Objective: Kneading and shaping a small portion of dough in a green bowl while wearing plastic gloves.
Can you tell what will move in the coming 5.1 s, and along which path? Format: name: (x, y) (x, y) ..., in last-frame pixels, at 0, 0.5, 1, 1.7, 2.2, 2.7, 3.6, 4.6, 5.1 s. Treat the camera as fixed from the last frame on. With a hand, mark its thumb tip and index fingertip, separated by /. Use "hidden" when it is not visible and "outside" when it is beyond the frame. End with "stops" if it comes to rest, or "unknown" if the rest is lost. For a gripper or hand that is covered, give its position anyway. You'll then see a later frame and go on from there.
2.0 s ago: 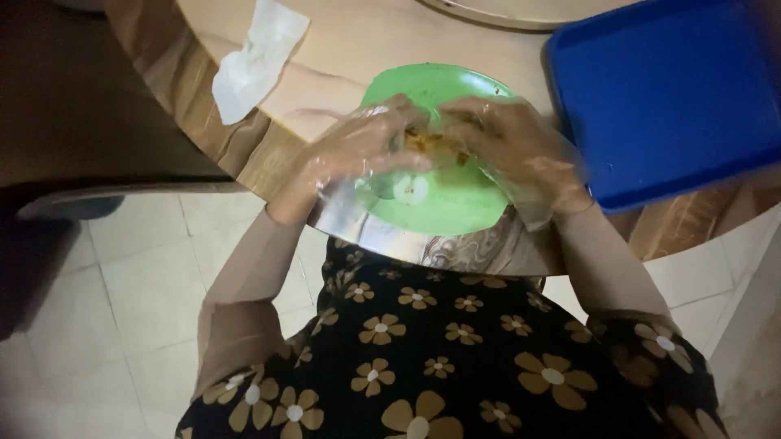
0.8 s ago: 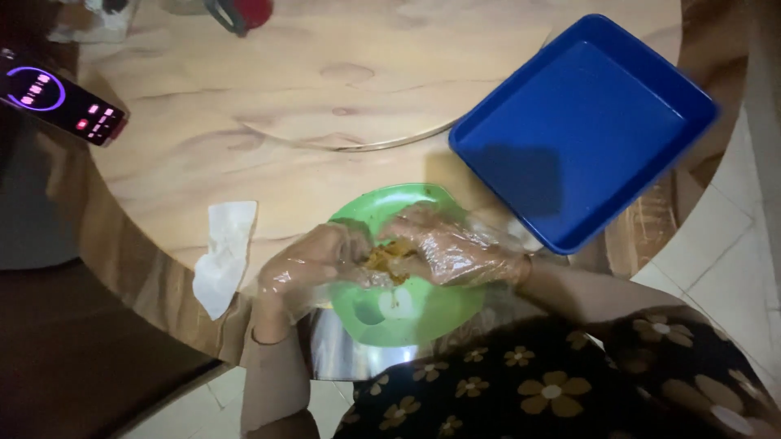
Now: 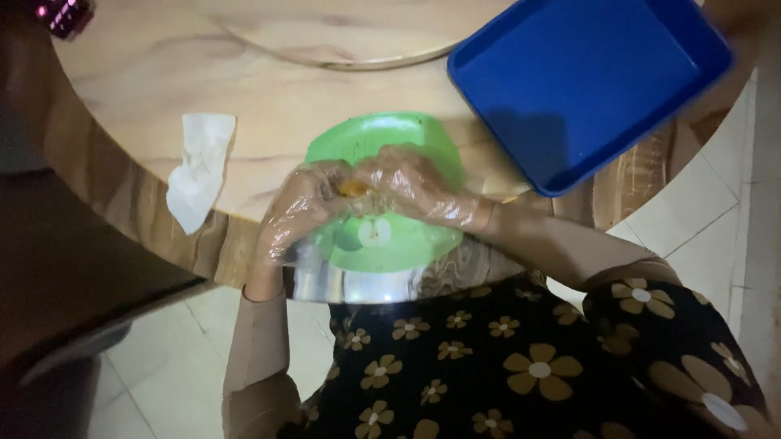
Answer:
orange-brown dough: (354, 189) (378, 191) (380, 188) (370, 189) (359, 196) (372, 191) (369, 189) (383, 160) hidden
left hand: (362, 204)/(357, 180) (378, 208)/(369, 185) (364, 207)/(360, 200) (358, 207)/(356, 200) (361, 230)/(351, 174) (366, 203)/(365, 188) (359, 205)/(352, 188) (345, 212)/(340, 192) (410, 201)/(379, 113)
right hand: (371, 186)/(360, 169) (411, 168)/(405, 163) (402, 164)/(394, 133) (361, 207)/(333, 169) (366, 201)/(341, 175) (402, 194)/(400, 184) (393, 210)/(403, 199) (368, 175)/(353, 150) (339, 210)/(324, 189)

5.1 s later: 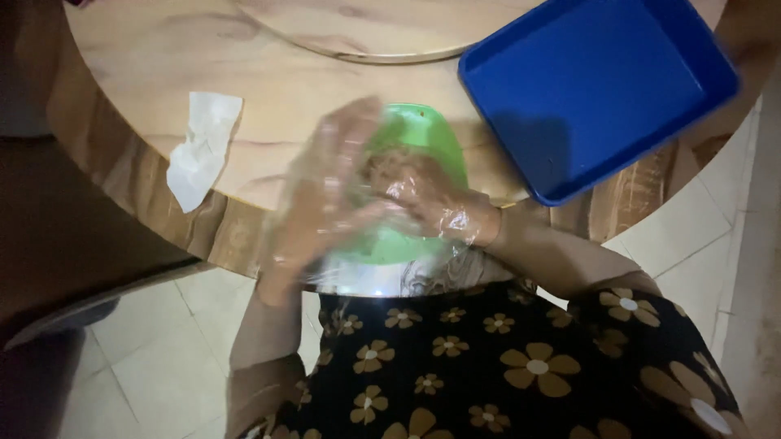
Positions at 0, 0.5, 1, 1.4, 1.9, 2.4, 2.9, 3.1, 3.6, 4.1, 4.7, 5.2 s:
orange-brown dough: hidden hidden hidden hidden (365, 218) (365, 218) (359, 213) (362, 190) (363, 169) (368, 181) (374, 196) (373, 183)
left hand: (407, 202)/(383, 112) (433, 199)/(414, 198) (373, 175)/(364, 166) (439, 174)/(413, 169) (461, 200)/(446, 178) (471, 249)/(473, 252) (378, 153)/(373, 162) (349, 125)/(346, 128) (349, 127)/(337, 128) (356, 119)/(338, 135) (356, 128)/(342, 131) (358, 119)/(342, 137)
right hand: (336, 205)/(322, 183) (278, 219)/(267, 180) (375, 237)/(375, 172) (353, 213)/(352, 98) (424, 196)/(416, 72) (392, 172)/(371, 176) (353, 214)/(345, 199) (347, 209)/(335, 189) (350, 194)/(334, 192) (360, 180)/(373, 182) (354, 153)/(371, 171) (346, 209)/(349, 159)

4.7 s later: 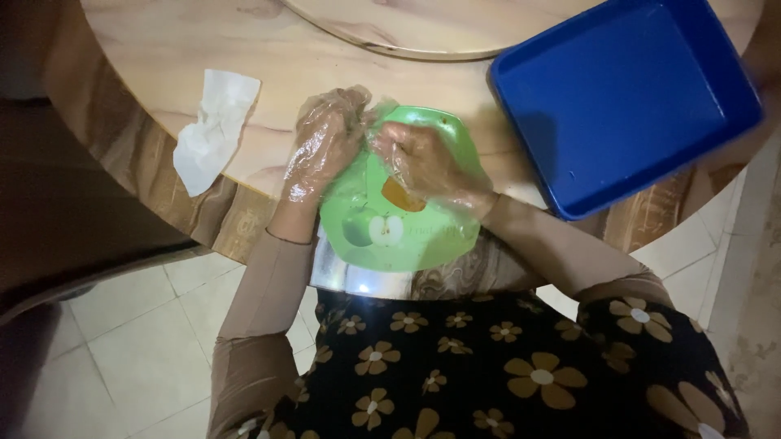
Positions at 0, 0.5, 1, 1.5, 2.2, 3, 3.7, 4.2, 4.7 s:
orange-brown dough: (402, 191) (399, 178) (399, 175) (399, 172) (381, 189) (396, 207) (391, 190) (372, 185) (375, 185)
left hand: (380, 117)/(364, 119) (386, 109)/(366, 126) (382, 113)/(363, 125) (374, 117)/(364, 108) (374, 114)/(368, 103) (373, 116)/(364, 108) (369, 109)/(368, 109) (368, 110)/(363, 107) (365, 110)/(361, 109)
right hand: (381, 145)/(396, 165) (366, 201)/(373, 150) (375, 164)/(385, 160) (363, 198)/(378, 153) (363, 186)/(374, 178) (373, 224)/(382, 204) (358, 191)/(385, 181) (353, 234)/(365, 184) (353, 196)/(358, 176)

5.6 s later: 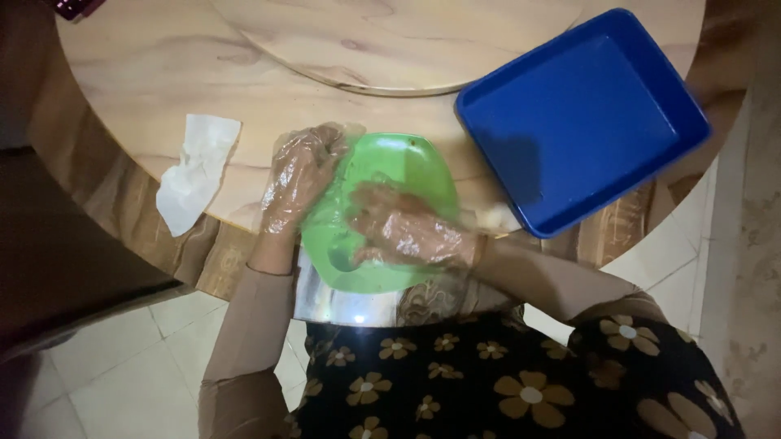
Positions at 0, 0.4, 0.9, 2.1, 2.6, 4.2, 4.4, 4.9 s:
orange-brown dough: hidden hidden (368, 221) hidden (359, 204) (363, 212) (365, 231) (367, 203)
right hand: (349, 223)/(339, 214) (340, 232)/(351, 219) (344, 248)/(352, 218) (349, 263)/(344, 212) (343, 195)/(353, 178) (338, 227)/(335, 194) (355, 250)/(360, 222) (340, 219)/(355, 204)

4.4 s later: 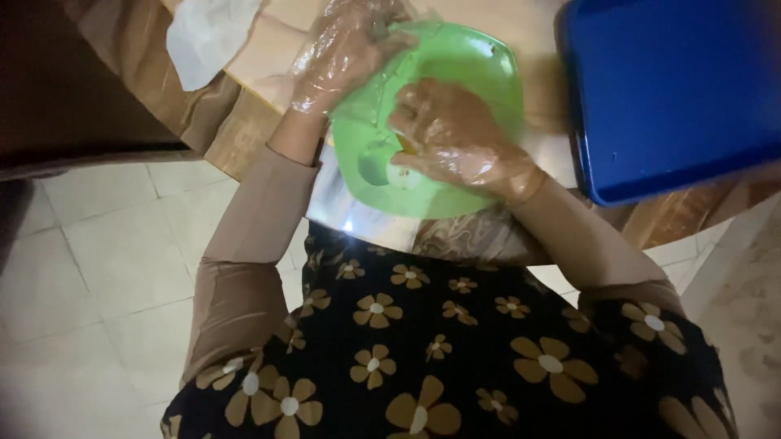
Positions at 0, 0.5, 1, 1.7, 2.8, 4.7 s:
orange-brown dough: (410, 143) (426, 109) (427, 114) (429, 122) (429, 119) hidden
left hand: (413, 34)/(406, 19) (422, 40)/(419, 24) (425, 34)/(420, 26) (422, 36)/(417, 22) (426, 40)/(424, 26) (424, 31)/(406, 36)
right hand: (392, 161)/(407, 130) (392, 119)/(412, 106) (380, 161)/(376, 114) (418, 142)/(426, 109) (394, 112)/(424, 119) (380, 156)/(392, 140)

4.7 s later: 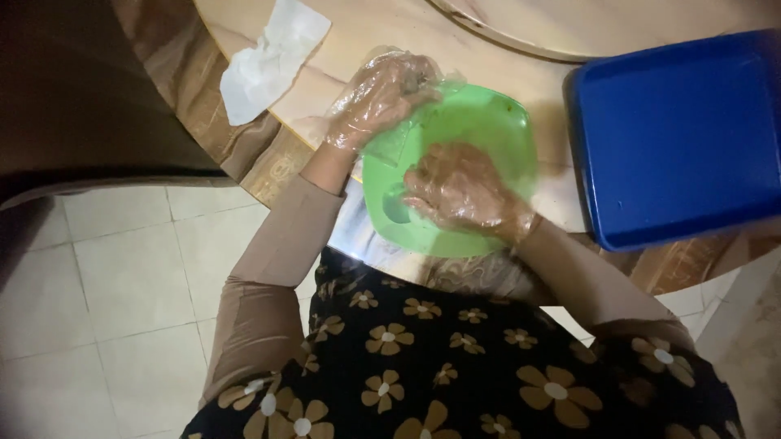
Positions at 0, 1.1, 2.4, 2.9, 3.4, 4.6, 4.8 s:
orange-brown dough: hidden hidden (491, 228) (491, 228) hidden (419, 194) (423, 178)
left hand: (447, 88)/(430, 91) (444, 85)/(437, 84) (531, 232)/(536, 229) (485, 321)/(517, 294) (461, 109)/(448, 88) (446, 105)/(443, 89) (446, 104)/(444, 89)
right hand: (399, 192)/(411, 178) (418, 205)/(428, 168) (647, 187)/(631, 144) (571, 326)/(558, 302) (413, 188)/(439, 188) (407, 190)/(423, 174) (412, 173)/(419, 163)

